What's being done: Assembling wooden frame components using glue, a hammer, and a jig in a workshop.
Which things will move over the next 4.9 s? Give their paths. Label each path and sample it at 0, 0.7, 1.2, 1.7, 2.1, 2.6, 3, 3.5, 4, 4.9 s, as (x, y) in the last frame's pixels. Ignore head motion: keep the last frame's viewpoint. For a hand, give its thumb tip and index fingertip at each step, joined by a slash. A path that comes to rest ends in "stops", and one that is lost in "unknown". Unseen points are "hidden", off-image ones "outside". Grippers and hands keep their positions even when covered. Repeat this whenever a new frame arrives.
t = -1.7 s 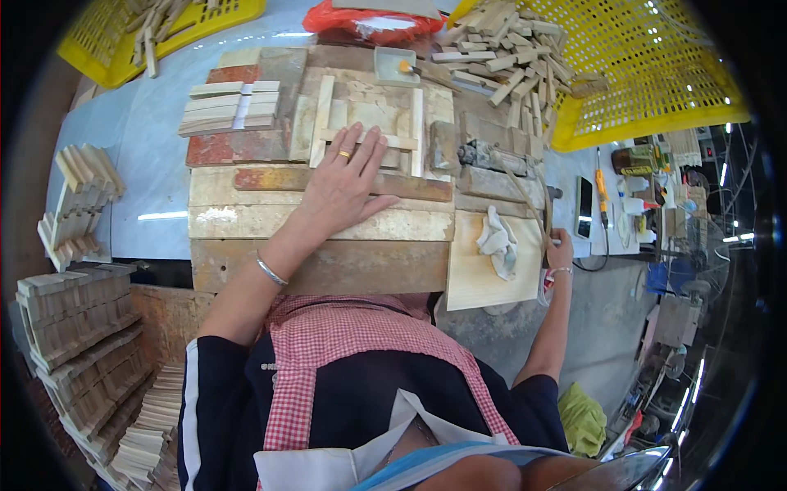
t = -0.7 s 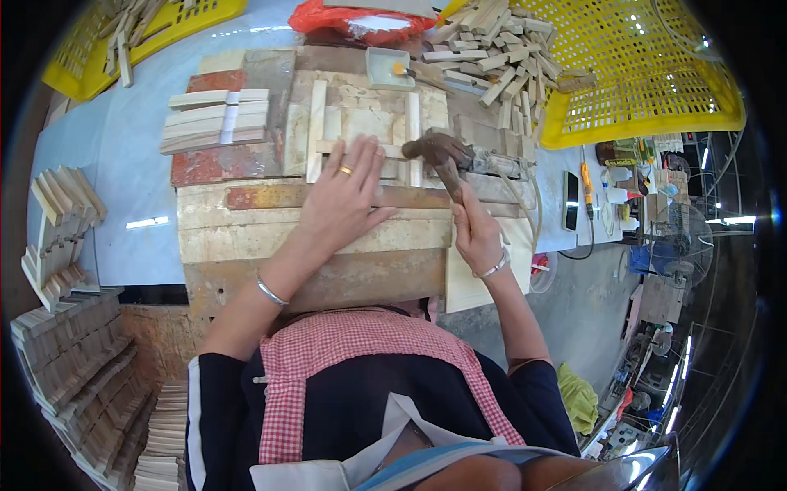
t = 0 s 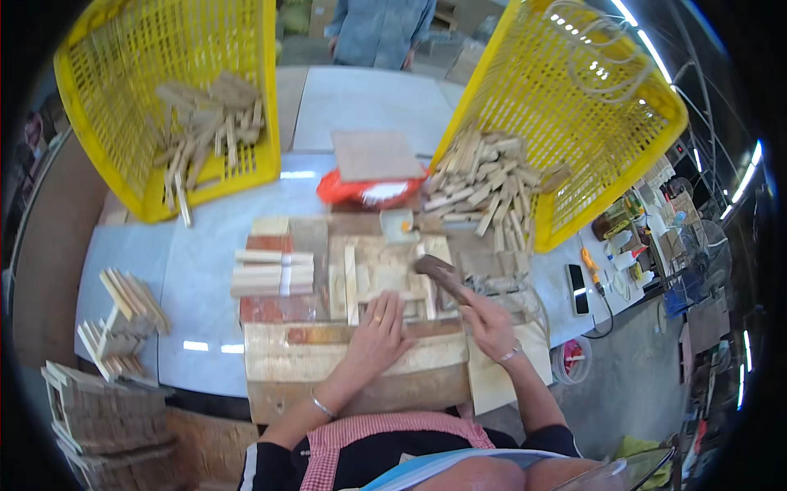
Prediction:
claw hammer: (444, 277) (545, 283) hidden hidden hidden hidden hidden hidden (544, 285) (544, 285)
H-shaped wooden frame: (390, 292) (322, 245) (104, 310) stops
notched wooden side strip: (273, 257) (273, 257) (273, 257) (270, 252) (281, 248) (310, 296) (345, 307) (349, 298) (379, 336) (416, 349)
left hand: (414, 338)/(401, 303) (340, 257)/(331, 241) (113, 314)/(104, 311) (117, 317)/(107, 309) (108, 311)/(96, 291) (91, 446)/(72, 403) unknown
right hand: (468, 312)/(465, 288) (550, 304)/(552, 290) (537, 270)/(536, 257) (286, 289)/(277, 278) (281, 284)/(277, 279) (308, 294)/(289, 259) (344, 303)/(321, 262) (352, 297)/(331, 260) (379, 332)/(367, 296) (412, 348)/(410, 319)

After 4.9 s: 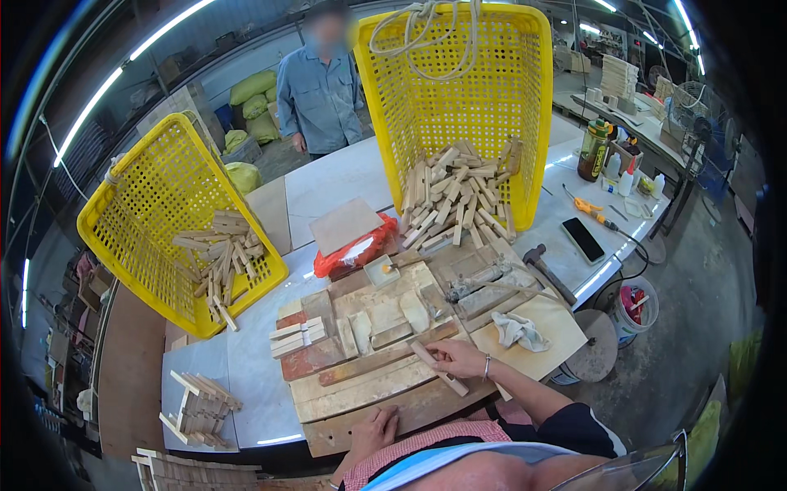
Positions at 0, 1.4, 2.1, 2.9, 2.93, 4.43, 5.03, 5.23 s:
notched wooden side strip: (439, 368) (369, 328) (352, 319) (353, 326) stops
notched wooden side strip: hidden (296, 331) (296, 331) (296, 331) (296, 331) (288, 335) (399, 286) (421, 299)
left hand: (396, 419)/(395, 410) (342, 393)/(341, 382) (362, 345)/(356, 332) (352, 345)/(353, 328) (352, 345)/(353, 328) (435, 352)/(408, 321) (431, 350)/(405, 320) (427, 352)/(401, 321)
right hand: (435, 368)/(427, 345) (359, 324)/(353, 299) (452, 220)/(463, 219) (413, 306)/(402, 297) (412, 314)/(400, 307) (304, 330)/(305, 322) (396, 275)/(390, 251) (412, 283)/(412, 263)

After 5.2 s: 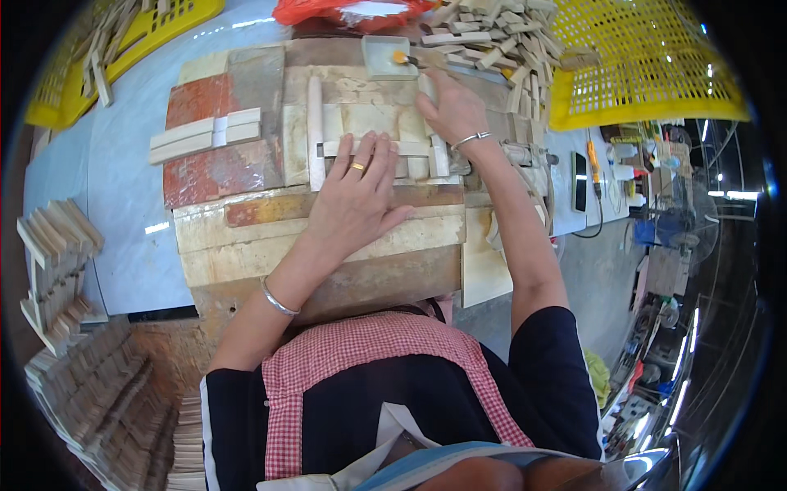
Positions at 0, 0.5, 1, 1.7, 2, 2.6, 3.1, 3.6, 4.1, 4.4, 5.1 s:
white rag: (493, 230) (493, 230) (493, 230) (493, 230) (498, 225) (328, 150) (509, 170) (493, 234) (500, 221) (435, 167) (313, 119)
notched wooden side strip: (316, 133) (316, 133) (316, 133) (316, 133) (316, 133) (316, 133) (316, 133) (451, 128) (430, 123) stops
notched wooden crossbar: (376, 149) (377, 147) (377, 147) (369, 147) (369, 145) (371, 144) (372, 144) (391, 103) (375, 128) (376, 145) (372, 145)
notched wooden side strip: (434, 129) (439, 130) (436, 131) (423, 128) (423, 128) (423, 128) (423, 128) (344, 60) (324, 104) (319, 129) (319, 129)
left hand: (409, 208)/(394, 146) (406, 207)/(392, 145) (428, 217)/(441, 164) (406, 214)/(421, 162) (398, 210)/(387, 153) (391, 217)/(387, 173) (383, 166)/(383, 137) (374, 109)/(386, 112) (379, 146)/(380, 124) (399, 198)/(381, 141) (394, 211)/(382, 173)
right hand: (422, 95)/(434, 70) (423, 98)/(433, 77) (418, 93)/(427, 83) (501, 191)/(506, 171) (497, 227)/(502, 209) (343, 143)/(336, 129) (498, 173)/(503, 160) (486, 239)/(495, 221) (495, 221)/(497, 208) (441, 164)/(437, 149) (334, 124)/(326, 111)

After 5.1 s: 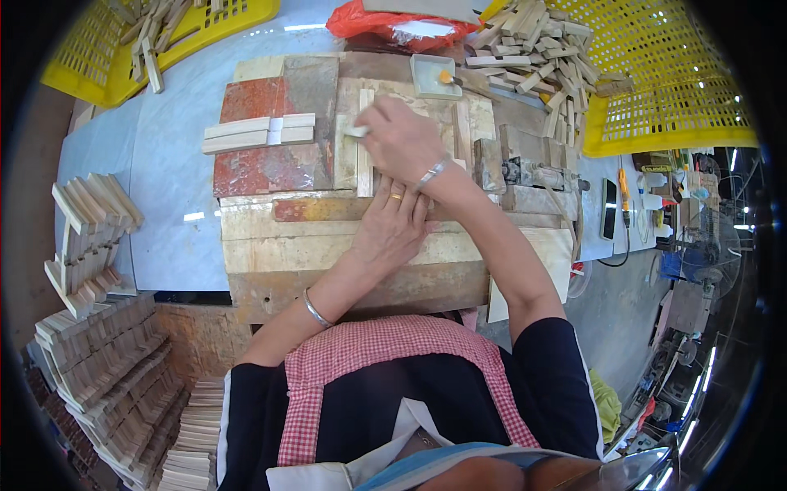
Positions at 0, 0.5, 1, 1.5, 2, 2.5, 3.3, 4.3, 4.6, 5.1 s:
claw hammer: (582, 196) (582, 196) (575, 194) (585, 174) (520, 161) (399, 159) (585, 204) (580, 196) stops
white rag: (359, 131) (534, 254) stops
notched wooden side strip: (464, 140) (464, 140) (464, 140) (464, 140) (464, 140) (464, 140) (484, 164) (66, 204) (59, 213) (59, 213)
notched wooden crossbar: (410, 159) (407, 158) (409, 160) (411, 159) (409, 161) (421, 160) (423, 154) (61, 245) (60, 248) (58, 256)
notched wooden side strip: (365, 145) (365, 145) (365, 145) (365, 145) (365, 145) (365, 145) (362, 133) (48, 284) (50, 287) (54, 293)
notched wooden side strip: (258, 124) (258, 124) (258, 124) (258, 124) (258, 124) (258, 124) (258, 124) (258, 124) (250, 128) (384, 111)
left hand: (429, 224)/(420, 186) (432, 220)/(422, 159) (434, 219)/(421, 162) (431, 217)/(424, 160) (431, 218)/(423, 160) (435, 226)/(423, 176) (426, 164)/(422, 152) (68, 243)/(62, 237) (54, 239)/(43, 226) (277, 198)/(278, 175)
right hand: (377, 137)/(370, 124) (565, 239)/(573, 224) (572, 209)/(581, 208) (579, 203)/(582, 191) (506, 201)/(509, 182) (439, 181)/(435, 157) (583, 215)/(587, 208) (319, 121)/(308, 103) (244, 165)/(241, 146) (369, 82)/(372, 64)

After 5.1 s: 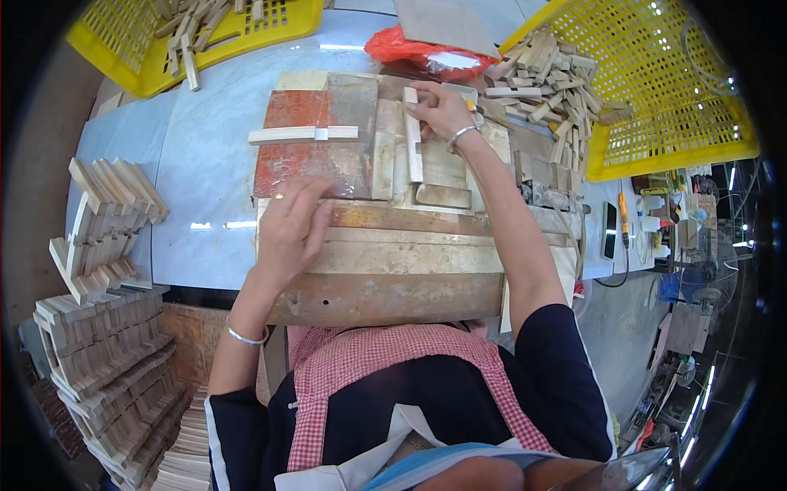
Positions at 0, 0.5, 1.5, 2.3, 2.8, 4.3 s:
notched wooden side strip: (413, 134) (387, 143) (400, 154) stops
notched wooden side strip: (304, 134) (304, 134) (304, 134) (304, 134) (304, 134) (487, 164)
left hand: (321, 201)/(326, 179) (397, 199)/(406, 170) (387, 185)/(402, 157) (396, 188)/(403, 159) (460, 226)/(450, 172) (464, 237)/(468, 183)
right hand: (404, 106)/(406, 89) (396, 129)/(395, 117) (464, 185)/(462, 174) (469, 188)/(456, 175) (464, 184)/(452, 173) (479, 130)/(488, 118)

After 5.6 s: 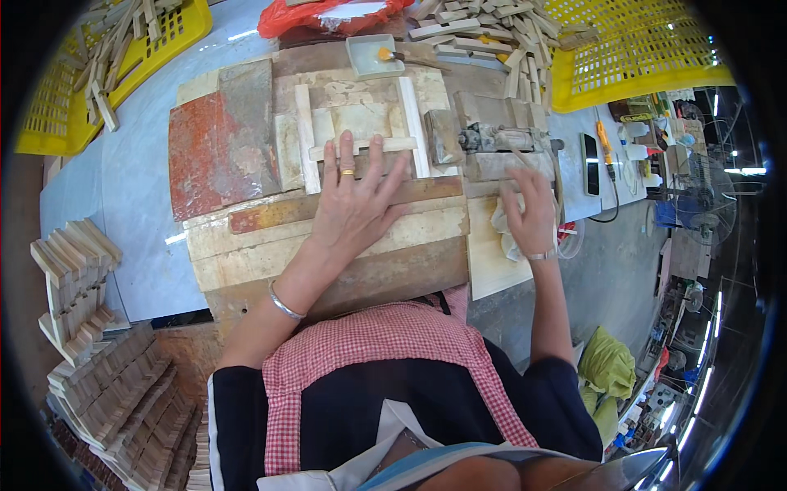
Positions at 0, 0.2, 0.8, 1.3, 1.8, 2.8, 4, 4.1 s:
white rag: (505, 228) (508, 214) (317, 147) (476, 145) (498, 223) (450, 160) (521, 228) (521, 228)
notched wooden side strip: (307, 137) (307, 137) (307, 137) (307, 137) (436, 129) (432, 135) stops
notched wooden crossbar: (363, 147) (363, 146) (367, 146) (371, 145) (378, 112) (368, 145) (391, 161) (393, 163)
notched wooden side strip: (414, 126) (414, 126) (414, 126) (414, 126) (337, 65) (316, 138) stops
left hand: (404, 208)/(405, 153) (398, 203)/(382, 146) (391, 210)/(376, 171) (387, 163)/(379, 133) (350, 108)/(367, 115) (393, 198)/(372, 140) (410, 207)/(394, 151) (414, 205)/(392, 148)
right hand: (503, 188)/(506, 168) (508, 217)/(511, 200) (334, 143)/(322, 134) (489, 139)/(482, 117) (484, 230)/(498, 201) (450, 168)/(448, 145) (569, 201)/(573, 192) (562, 187)/(568, 184)

